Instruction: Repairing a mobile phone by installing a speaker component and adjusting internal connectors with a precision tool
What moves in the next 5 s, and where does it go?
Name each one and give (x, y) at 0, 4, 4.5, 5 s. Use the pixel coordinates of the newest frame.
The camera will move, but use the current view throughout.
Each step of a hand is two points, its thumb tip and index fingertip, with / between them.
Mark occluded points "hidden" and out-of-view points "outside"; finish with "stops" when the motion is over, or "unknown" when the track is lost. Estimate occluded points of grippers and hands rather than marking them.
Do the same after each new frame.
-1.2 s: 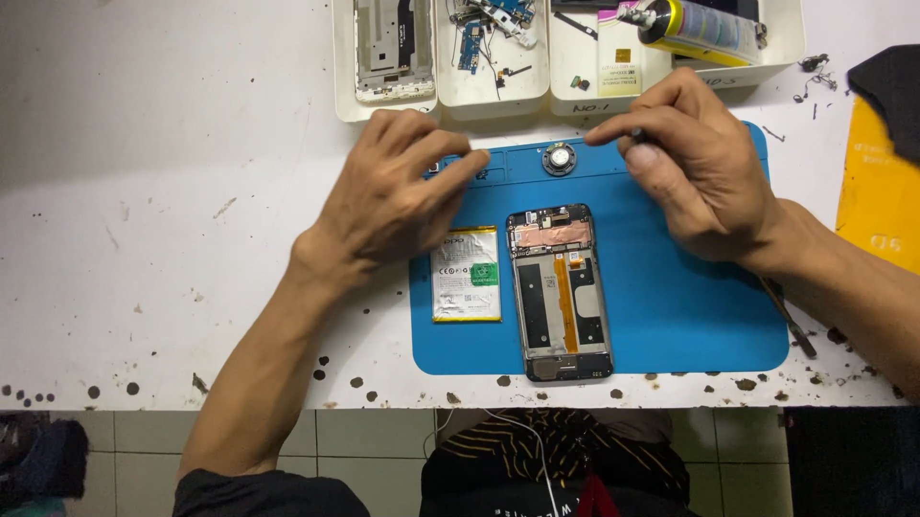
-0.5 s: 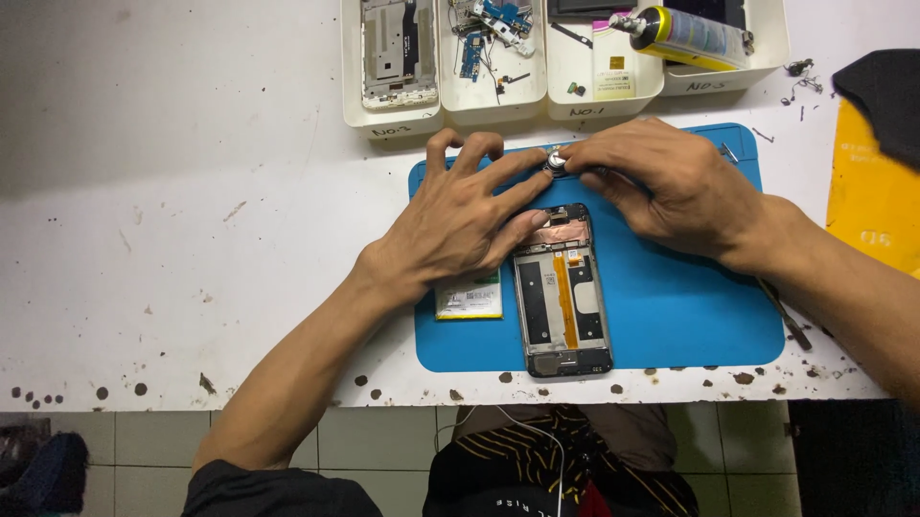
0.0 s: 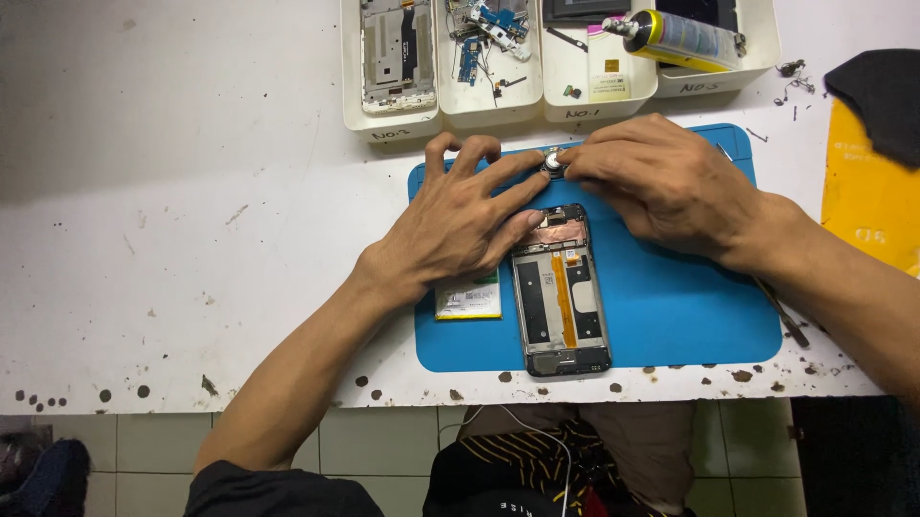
right hand: (586, 184)/(572, 170) (577, 198)/(556, 180) stops

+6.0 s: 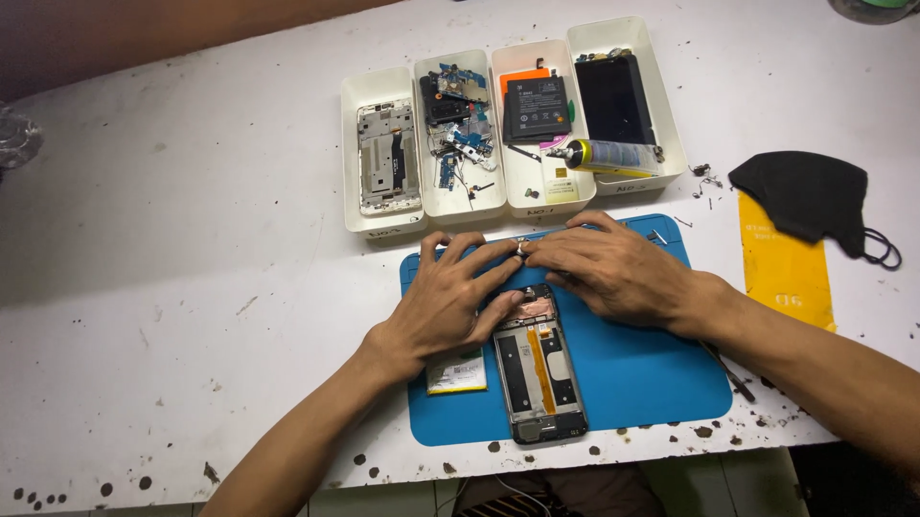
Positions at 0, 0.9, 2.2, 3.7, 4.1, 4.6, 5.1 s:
left hand: (516, 293)/(520, 261) (516, 294)/(520, 260) (518, 294)/(521, 261) (519, 295)/(522, 262) (519, 296)/(520, 263) (451, 249)/(465, 228) (332, 238)/(341, 245)
right hand: (549, 276)/(524, 261) (548, 277)/(525, 263) (545, 275)/(522, 262) (544, 274)/(522, 259) (548, 270)/(531, 259) (555, 273)/(558, 268) (562, 282)/(561, 271)

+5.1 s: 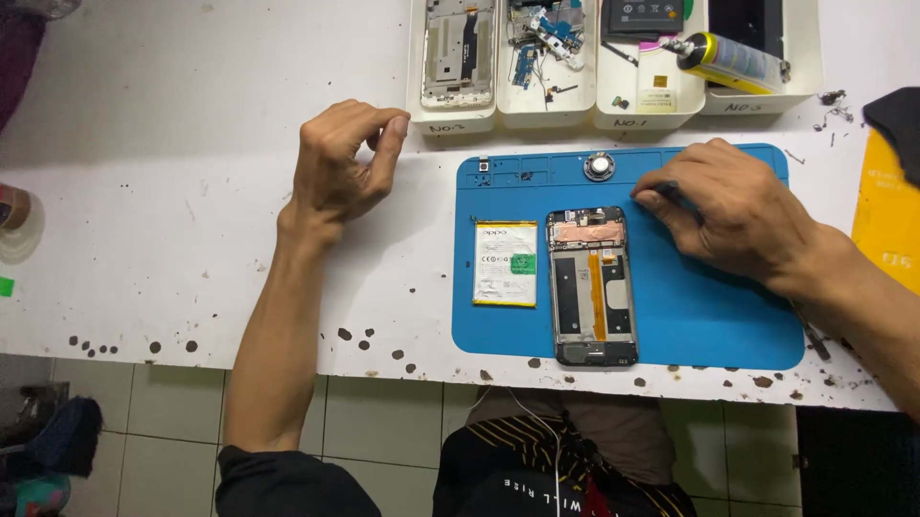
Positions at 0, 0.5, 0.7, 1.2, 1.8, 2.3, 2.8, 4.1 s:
thin black precision screwdriver: (664, 190) (664, 194) (663, 172) (549, 137) (538, 149) (539, 145) (604, 147) (669, 162)
left hand: (398, 117)/(405, 128) (402, 121)/(405, 135) (396, 117)/(400, 132) (397, 119)/(402, 131) (399, 119)/(403, 131) (399, 121)/(403, 132) (402, 123)/(406, 129) (422, 134)/(427, 132)
right hand: (641, 205)/(641, 192) (643, 207)/(638, 196) (639, 194)/(631, 173) (542, 156)/(532, 139) (527, 168)/(515, 148) (530, 162)/(519, 143) (584, 170)/(577, 150) (647, 174)/(643, 170)

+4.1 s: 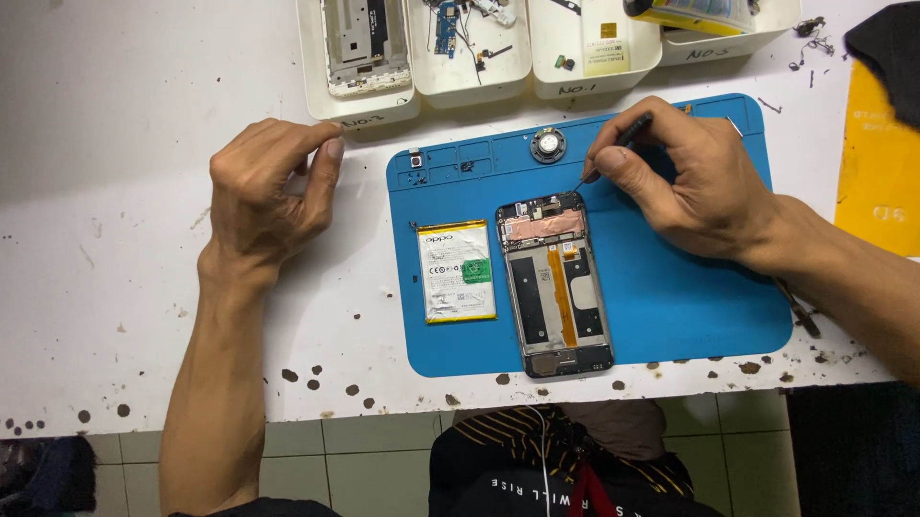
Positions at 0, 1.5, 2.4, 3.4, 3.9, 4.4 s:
thin black precision screwdriver: (627, 138) (615, 161) (576, 180) (554, 172) (552, 176) (549, 181)
left hand: (330, 139)/(338, 135) (279, 173)/(306, 176) (301, 168)/(335, 156) (463, 237)/(472, 226) stops
right hand: (603, 157)/(598, 149) (592, 182)/(590, 170) (554, 205)/(547, 187) (529, 193)/(529, 181) (526, 200)/(526, 187) (521, 204)/(525, 190)

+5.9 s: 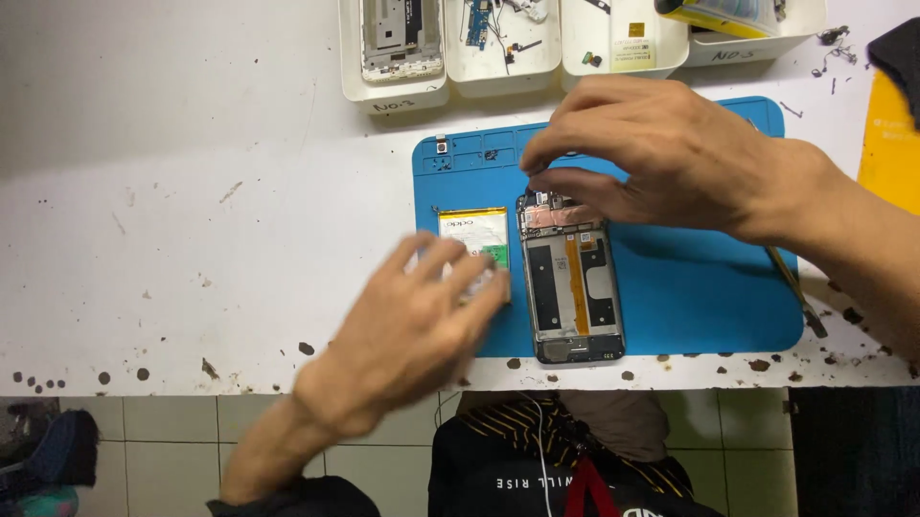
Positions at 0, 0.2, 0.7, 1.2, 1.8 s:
left hand: (500, 300)/(503, 274) (567, 366)/(561, 334) (570, 354)/(566, 330) stops
right hand: (541, 196)/(520, 161) (547, 188)/(527, 163) (530, 175)/(514, 156) stops

